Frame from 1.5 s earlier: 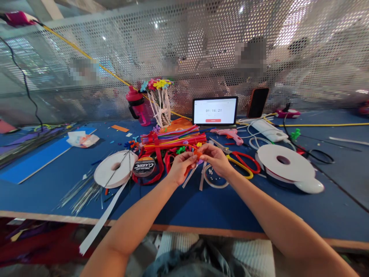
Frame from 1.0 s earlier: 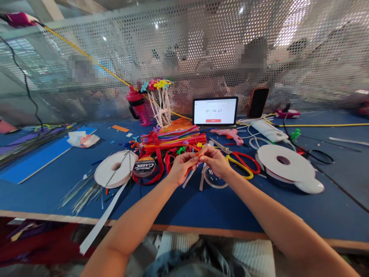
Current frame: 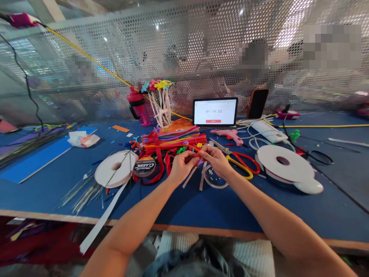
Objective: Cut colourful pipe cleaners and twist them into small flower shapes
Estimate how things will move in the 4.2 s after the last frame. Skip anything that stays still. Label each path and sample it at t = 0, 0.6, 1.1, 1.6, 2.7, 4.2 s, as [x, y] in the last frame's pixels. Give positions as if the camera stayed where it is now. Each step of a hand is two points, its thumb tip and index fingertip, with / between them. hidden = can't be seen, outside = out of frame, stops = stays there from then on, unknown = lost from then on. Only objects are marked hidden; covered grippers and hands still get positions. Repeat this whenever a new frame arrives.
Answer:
orange pipe cleaner: hidden hidden hidden hidden [188, 149] [175, 147]
scissors with yellow and red handles: [236, 160] [236, 160] [236, 160] [236, 160] [236, 160] [227, 141]
left hand: [200, 158]/[199, 157] [198, 159]/[200, 158] [192, 157]/[197, 153] [193, 161]/[198, 159] [190, 151]/[187, 150] [179, 145]/[179, 147]
right hand: [201, 152]/[202, 155] [200, 155]/[202, 155] [199, 159]/[201, 157] [197, 159]/[199, 158] [203, 150]/[202, 153] [222, 148]/[224, 150]

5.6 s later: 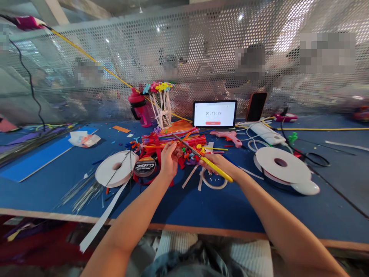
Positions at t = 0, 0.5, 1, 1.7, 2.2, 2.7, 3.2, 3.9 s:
orange pipe cleaner: [176, 145] [179, 144] [179, 144] [179, 145] [176, 144] [175, 143] [165, 142] [179, 142]
scissors with yellow and red handles: [205, 159] [206, 160] [208, 161] [208, 161] [221, 150] [231, 157] [241, 158] [241, 158]
left hand: [176, 144]/[175, 145] [180, 146]/[179, 145] [181, 148]/[181, 147] [182, 148]/[181, 148] [180, 146]/[179, 143] [178, 149]/[181, 143] [168, 141]/[169, 134] [179, 147]/[185, 143]
right hand: [198, 162]/[206, 167] [198, 162]/[205, 167] [201, 163]/[209, 168] [200, 165]/[206, 165] [218, 150]/[225, 151] [226, 156]/[235, 154] [210, 154]/[212, 155] [205, 154]/[205, 151]

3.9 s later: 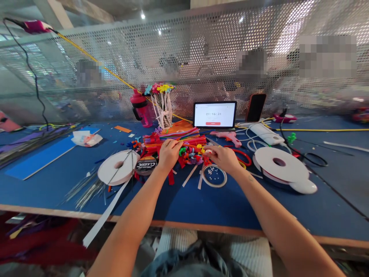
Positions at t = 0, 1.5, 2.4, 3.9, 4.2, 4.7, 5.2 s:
orange pipe cleaner: [180, 142] [198, 156] stops
left hand: [179, 146]/[185, 142] [197, 163]/[195, 161] [196, 155]/[195, 160] [200, 156]/[196, 161] [198, 160]/[197, 163] [198, 164]/[198, 166] [198, 159]/[197, 164]
right hand: [205, 153]/[205, 150] [204, 150]/[207, 160] [199, 158]/[200, 162] [204, 150]/[202, 157] [207, 146]/[204, 157] [201, 160]/[200, 163] [203, 158]/[201, 162]

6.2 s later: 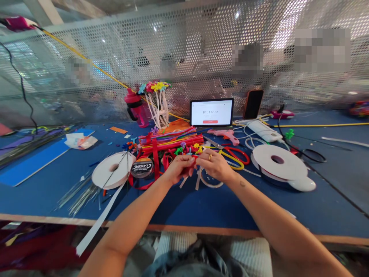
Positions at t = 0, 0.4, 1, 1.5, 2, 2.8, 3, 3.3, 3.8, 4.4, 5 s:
left hand: [196, 160]/[195, 168] [196, 163]/[194, 167] [196, 164]/[194, 166] [194, 158]/[197, 159] [193, 160]/[194, 160] [194, 161]/[195, 163] [198, 164]/[195, 167] [199, 162]/[197, 164] [198, 161]/[195, 163] [198, 162]/[195, 165] [196, 161]/[198, 164]
right hand: [200, 163]/[197, 166] [197, 159]/[197, 163] [197, 157]/[199, 164] [200, 156]/[200, 158] [197, 159]/[195, 160] [196, 159]/[198, 163] [197, 162]/[199, 164] [200, 156]/[203, 156] [201, 153]/[202, 157] [200, 157]/[204, 161] [199, 161]/[202, 164]

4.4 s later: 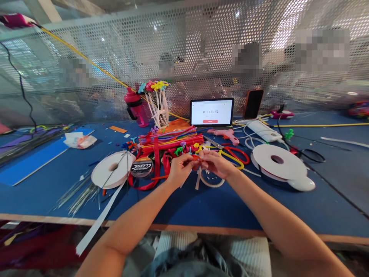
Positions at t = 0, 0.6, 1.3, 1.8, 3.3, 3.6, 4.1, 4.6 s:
left hand: [199, 161]/[196, 164] [196, 161]/[198, 164] [192, 155]/[192, 161] [196, 160]/[194, 165] [200, 161]/[198, 167] [198, 159]/[198, 163] stops
right hand: [201, 157]/[204, 160] [199, 160]/[203, 163] [195, 162]/[195, 158] [196, 164]/[198, 165] [199, 156]/[197, 158] [202, 151]/[201, 156] [198, 155]/[199, 158] [200, 152]/[200, 155]

